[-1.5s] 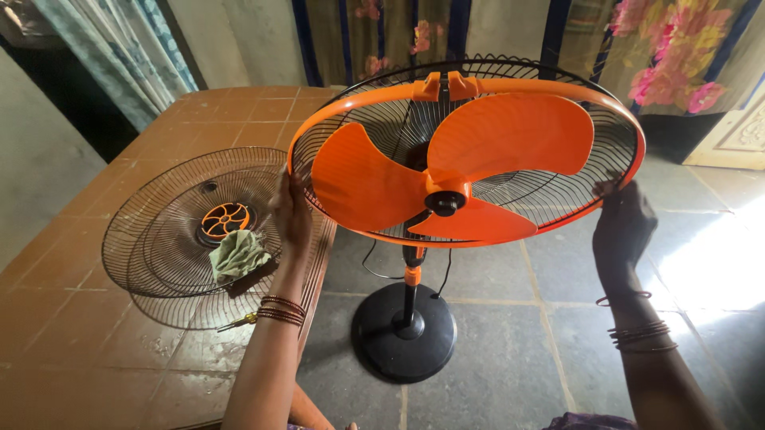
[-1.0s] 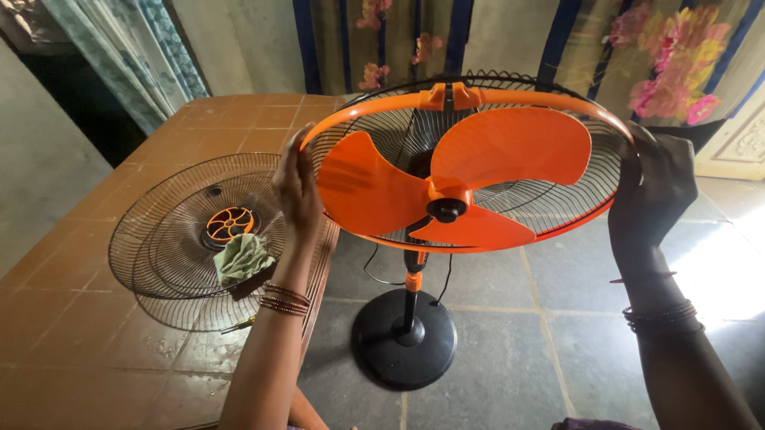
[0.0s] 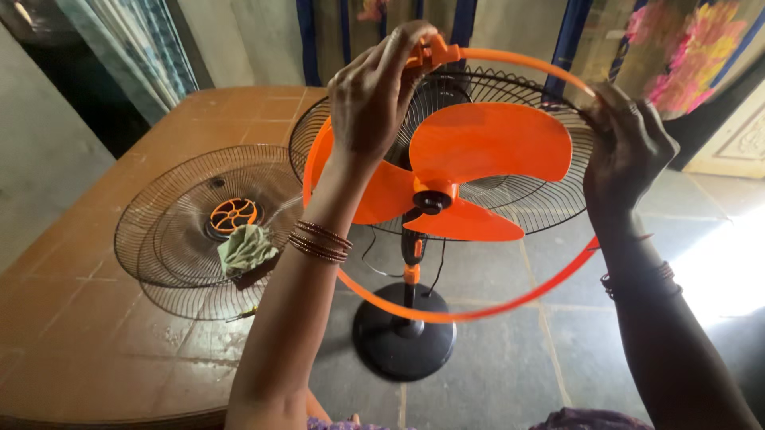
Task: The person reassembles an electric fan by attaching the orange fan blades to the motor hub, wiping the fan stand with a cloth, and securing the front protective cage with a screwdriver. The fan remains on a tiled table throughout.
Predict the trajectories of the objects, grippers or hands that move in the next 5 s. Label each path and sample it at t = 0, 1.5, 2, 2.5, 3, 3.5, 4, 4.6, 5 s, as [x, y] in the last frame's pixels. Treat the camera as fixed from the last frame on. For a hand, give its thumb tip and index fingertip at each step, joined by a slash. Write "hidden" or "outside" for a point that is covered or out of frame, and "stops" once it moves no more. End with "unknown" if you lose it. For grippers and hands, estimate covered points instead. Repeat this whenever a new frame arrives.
orange plastic fan guard ring: [460, 185] [461, 176] [463, 172] [465, 170] [470, 165] stops
pedestal fan with orange blades: [432, 198] [432, 198] [446, 204] [442, 204] [449, 205] stops
left hand: [433, 64]/[430, 37] [405, 88]/[415, 61] [360, 108]/[367, 87] [333, 120]/[334, 105] [314, 170]/[318, 165] [314, 184]/[324, 173] stops
right hand: [593, 114]/[601, 96] [594, 129]/[595, 113] [610, 135]/[612, 122] [617, 148]/[614, 136] [624, 177]/[623, 162] [605, 199]/[595, 187] [538, 237]/[529, 228] [492, 244]/[491, 240] [500, 243]/[497, 241]

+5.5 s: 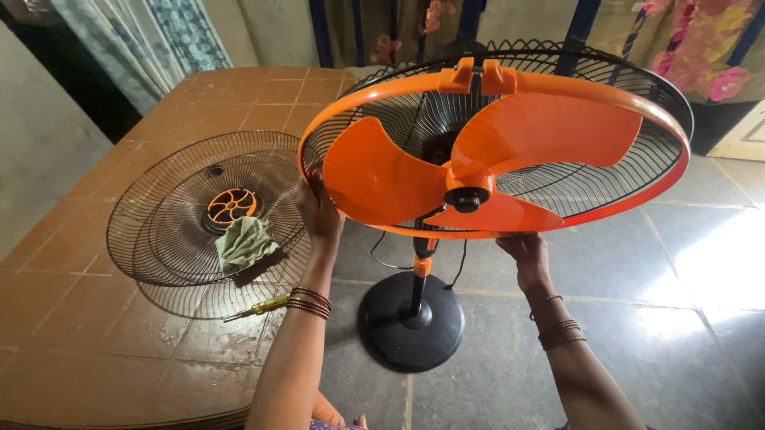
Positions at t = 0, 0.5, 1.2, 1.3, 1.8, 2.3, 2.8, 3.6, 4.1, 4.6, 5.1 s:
left hand: [316, 173]/[326, 166] [316, 174]/[328, 167] [318, 173]/[328, 167] [318, 173]/[327, 167] [318, 174]/[325, 165] [317, 172]/[327, 166] [313, 170]/[322, 158] [300, 159]/[309, 142] [296, 148]/[299, 129] [322, 106]/[324, 74] [396, 62]/[396, 42]
right hand: [504, 239]/[507, 230] [507, 238]/[507, 230] [526, 230]/[524, 220] [541, 222]/[529, 216] [576, 216]/[565, 212] [619, 190]/[610, 191] [659, 162]/[658, 154] [668, 130]/[670, 109] [663, 135]/[667, 111] [660, 141]/[683, 100] [657, 137]/[672, 104]

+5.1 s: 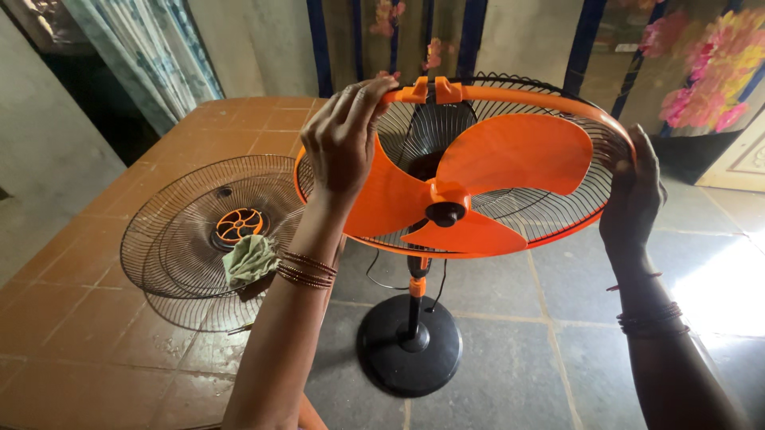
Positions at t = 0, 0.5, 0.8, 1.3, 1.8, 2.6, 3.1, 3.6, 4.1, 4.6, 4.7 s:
left hand: [390, 92]/[390, 76] [434, 86]/[416, 67] [440, 79]/[416, 73] [404, 83]/[422, 49] [366, 95]/[377, 64] [301, 158]/[299, 144] [308, 181]/[311, 181] [341, 222]/[351, 221] [402, 236]/[405, 237] [421, 243]/[418, 237] [424, 247]/[420, 239]
right hand: [626, 160]/[636, 131] [626, 159]/[637, 129] [626, 160]/[637, 129] [616, 168]/[623, 131] [616, 168]/[626, 137] [619, 171]/[629, 139] [629, 166]/[630, 140] [627, 165]/[625, 147] stops

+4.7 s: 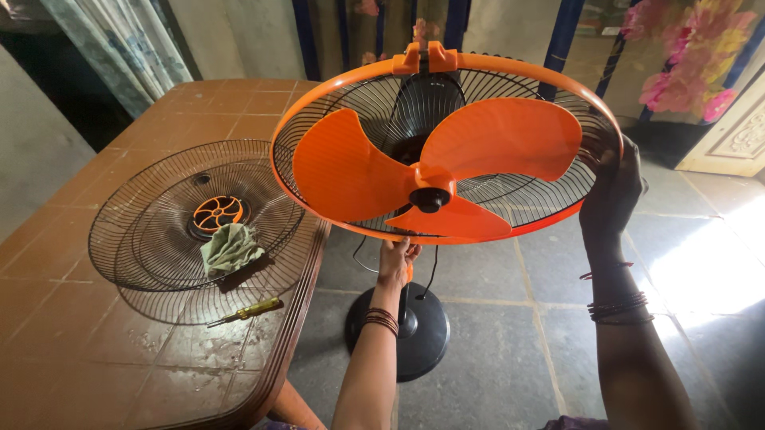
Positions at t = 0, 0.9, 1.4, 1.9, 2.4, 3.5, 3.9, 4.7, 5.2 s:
left hand: [407, 236]/[403, 228] [391, 232]/[385, 228] [393, 234]/[390, 234] [435, 239]/[432, 232] [454, 239]/[441, 227] [484, 237]/[470, 223] [502, 232]/[492, 221] [444, 237]/[434, 233] [404, 231]/[404, 230]

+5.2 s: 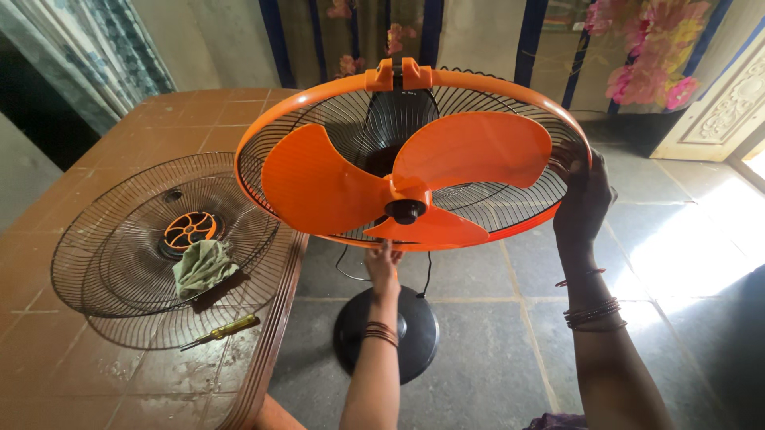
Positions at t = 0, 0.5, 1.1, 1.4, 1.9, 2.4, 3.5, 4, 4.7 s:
orange plastic fan guard ring: [414, 162] [417, 162] [416, 171] [418, 173] [414, 167] [413, 165] [427, 167] [423, 166] [429, 161]
left hand: [386, 238]/[387, 237] [350, 232]/[348, 230] [254, 196]/[250, 176] [249, 190]/[243, 171] [242, 176]/[234, 156] [234, 172]/[228, 158] [251, 176]/[244, 162] stops
right hand: [578, 159]/[576, 146] [578, 160]/[575, 146] [574, 155]/[570, 143] [575, 155]/[566, 141] [575, 157]/[568, 141] [572, 159]/[569, 146] [587, 167]/[582, 143] [544, 202]/[544, 197] [466, 233]/[460, 235]

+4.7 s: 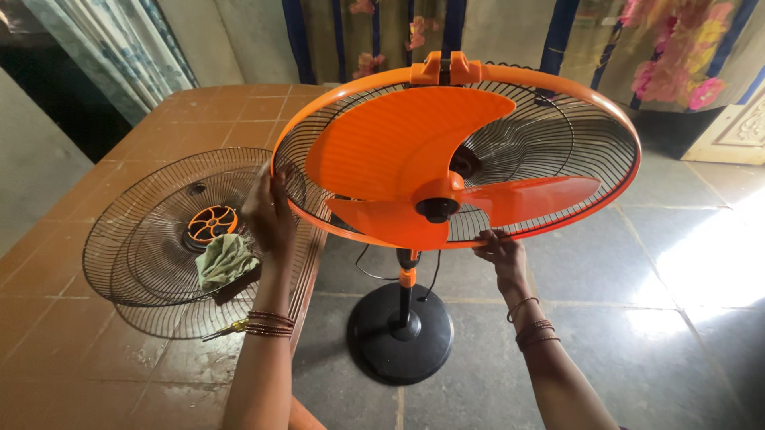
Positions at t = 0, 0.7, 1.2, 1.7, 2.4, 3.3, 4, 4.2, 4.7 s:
orange plastic fan guard ring: [455, 159] [463, 160] [469, 180] [457, 186] [451, 179] [449, 157] [453, 154] [455, 155] [447, 158]
left hand: [277, 175]/[271, 162] [399, 237]/[399, 231] [397, 234]/[401, 229] [391, 231]/[397, 226] [384, 234]/[394, 229] [385, 233]/[389, 233] [336, 223]/[338, 215] [310, 218]/[316, 207] [270, 162]/[268, 147]
right hand: [489, 233]/[482, 235] [492, 230]/[485, 234] [494, 229]/[486, 234] [503, 226]/[496, 233] [565, 204]/[573, 195] [627, 129]/[622, 121] [627, 135]/[627, 122] [629, 132]/[628, 121] [617, 134]/[615, 122]

